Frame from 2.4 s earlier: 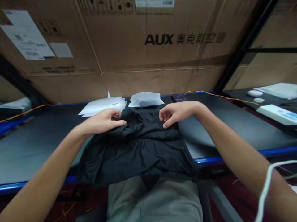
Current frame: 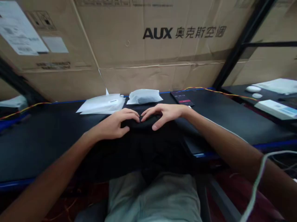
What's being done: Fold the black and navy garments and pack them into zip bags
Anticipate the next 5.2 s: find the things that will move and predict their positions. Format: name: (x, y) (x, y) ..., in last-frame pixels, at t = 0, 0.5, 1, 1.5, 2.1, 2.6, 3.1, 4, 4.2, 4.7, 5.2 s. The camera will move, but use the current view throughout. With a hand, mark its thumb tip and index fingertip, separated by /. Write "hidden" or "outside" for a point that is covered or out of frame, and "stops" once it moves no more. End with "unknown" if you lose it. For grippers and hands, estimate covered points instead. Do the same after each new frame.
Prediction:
black garment: (142, 124) (142, 123) (140, 124) (152, 95) (149, 102) (144, 119) (147, 123) hidden hidden hidden hidden
frosted zip bag: (101, 104) (101, 104) (103, 104) (103, 92) (119, 120) (121, 114) (137, 108) (143, 108) (138, 110) (129, 110) (129, 111)
left hand: (129, 127)/(140, 123) (138, 129)/(142, 115) (102, 106)/(104, 101) (95, 94)/(93, 93) (132, 122)/(128, 126) (127, 109)/(124, 114) (143, 120)/(141, 124) (146, 132)/(149, 114) (141, 124)/(144, 108) (114, 94)/(117, 91) (124, 100)/(123, 101)
right hand: (152, 129)/(143, 123) (142, 128)/(139, 118) (144, 132)/(141, 121) (149, 100)/(146, 91) (147, 108)/(144, 100) (141, 124)/(137, 121) (137, 111)/(134, 108) (141, 107)/(142, 111) (138, 106)/(134, 106) (144, 97)/(143, 93) (142, 102)/(142, 101)

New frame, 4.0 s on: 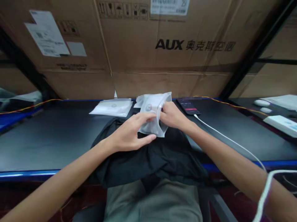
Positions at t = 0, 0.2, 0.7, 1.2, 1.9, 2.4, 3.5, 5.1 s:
black garment: (148, 160) (148, 160) (148, 160) (148, 160) (148, 160) (148, 160) (146, 144) (147, 146)
frosted zip bag: (153, 113) (148, 114) (140, 113) (140, 114) (146, 101) (151, 94) stops
left hand: (153, 136)/(157, 119) (148, 128)/(152, 113) (127, 97)/(129, 95) (135, 104)/(133, 104) (138, 101)/(137, 100) (142, 92)/(136, 94) (134, 112)/(132, 112) (126, 148)/(127, 148)
right hand: (149, 112)/(149, 115) (147, 110)/(143, 110) (154, 103)/(153, 98) (151, 107)/(151, 105) (162, 93)/(163, 98) (170, 99)/(172, 95) (166, 114)/(166, 113) (170, 140)/(167, 141)

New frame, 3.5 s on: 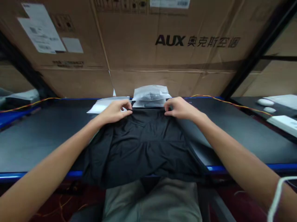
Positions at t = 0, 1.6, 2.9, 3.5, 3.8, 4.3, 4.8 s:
black garment: (144, 147) (145, 148) (143, 134) (144, 131) (142, 122) (154, 120) (155, 119)
left hand: (133, 112)/(131, 111) (123, 150)/(125, 150) (134, 113)/(134, 108) (138, 134)/(139, 115) (134, 117)/(131, 101) (148, 125)/(147, 112) (142, 122)/(146, 113)
right hand: (166, 114)/(166, 113) (170, 141)/(167, 143) (153, 136)/(149, 132) (161, 122)/(160, 122) (154, 123)/(155, 124) (152, 128)/(147, 103) (161, 122)/(158, 113)

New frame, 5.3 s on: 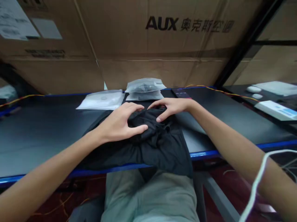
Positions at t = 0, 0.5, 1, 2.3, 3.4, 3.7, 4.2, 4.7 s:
black garment: (146, 120) (146, 112) (148, 120) (154, 89) (142, 115) (138, 115) (148, 125) (145, 121)
frosted zip bag: (101, 100) (101, 100) (101, 100) (77, 78) (114, 125) (121, 117) (131, 130) (134, 118)
left hand: (147, 129)/(146, 113) (136, 119)/(139, 110) (144, 134)/(151, 124) (55, 61)/(52, 61) (129, 110)/(126, 112) (125, 106)/(123, 108) (141, 114)/(141, 112) (145, 109)/(134, 110)
right hand: (157, 121)/(147, 111) (158, 118)/(148, 104) (153, 116)/(152, 116) (156, 95)/(152, 91) (144, 118)/(137, 115) (142, 117)/(133, 111) (136, 112)/(135, 113) (136, 110)/(136, 105)

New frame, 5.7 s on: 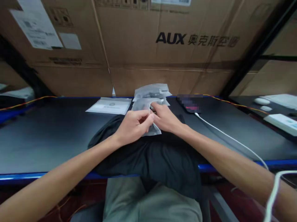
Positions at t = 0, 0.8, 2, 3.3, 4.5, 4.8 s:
frosted zip bag: (148, 117) (145, 126) (122, 139) (131, 91) (154, 85) (154, 85)
left hand: (154, 116)/(147, 129) (147, 118)/(136, 132) (147, 75)/(145, 81) (126, 66)/(126, 71) (142, 85)/(142, 80) (138, 99)/(137, 100)
right hand: (146, 112)/(144, 110) (157, 101)/(159, 103) (144, 118)/(149, 109) (149, 100)/(158, 100) (170, 86)/(177, 88) (164, 109)/(166, 108)

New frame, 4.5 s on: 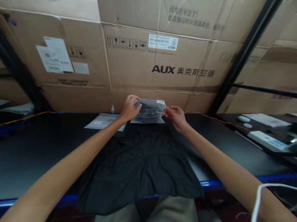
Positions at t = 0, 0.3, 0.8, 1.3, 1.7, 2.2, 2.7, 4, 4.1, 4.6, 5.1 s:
black garment: (142, 165) (142, 165) (142, 158) (145, 153) (146, 152) (139, 140) (137, 138) (145, 143) (148, 142) (144, 142) (148, 147)
left hand: (140, 104)/(140, 101) (136, 118)/(135, 118) (130, 126)/(130, 125) (136, 159)/(133, 149) (127, 169)/(131, 169) (123, 137)/(117, 134) (112, 135)/(112, 132) (137, 128)/(139, 122) (137, 127)/(141, 124) (143, 138)/(140, 131) (147, 147)/(146, 136)
right hand: (165, 106)/(171, 108) (159, 126)/(161, 125) (164, 128)/(158, 126) (163, 154)/(164, 147) (173, 174)/(166, 163) (167, 134)/(164, 131) (164, 141)/(161, 137) (150, 138)/(146, 119) (150, 139)/(145, 120) (149, 143)/(145, 126) (152, 146)/(146, 136)

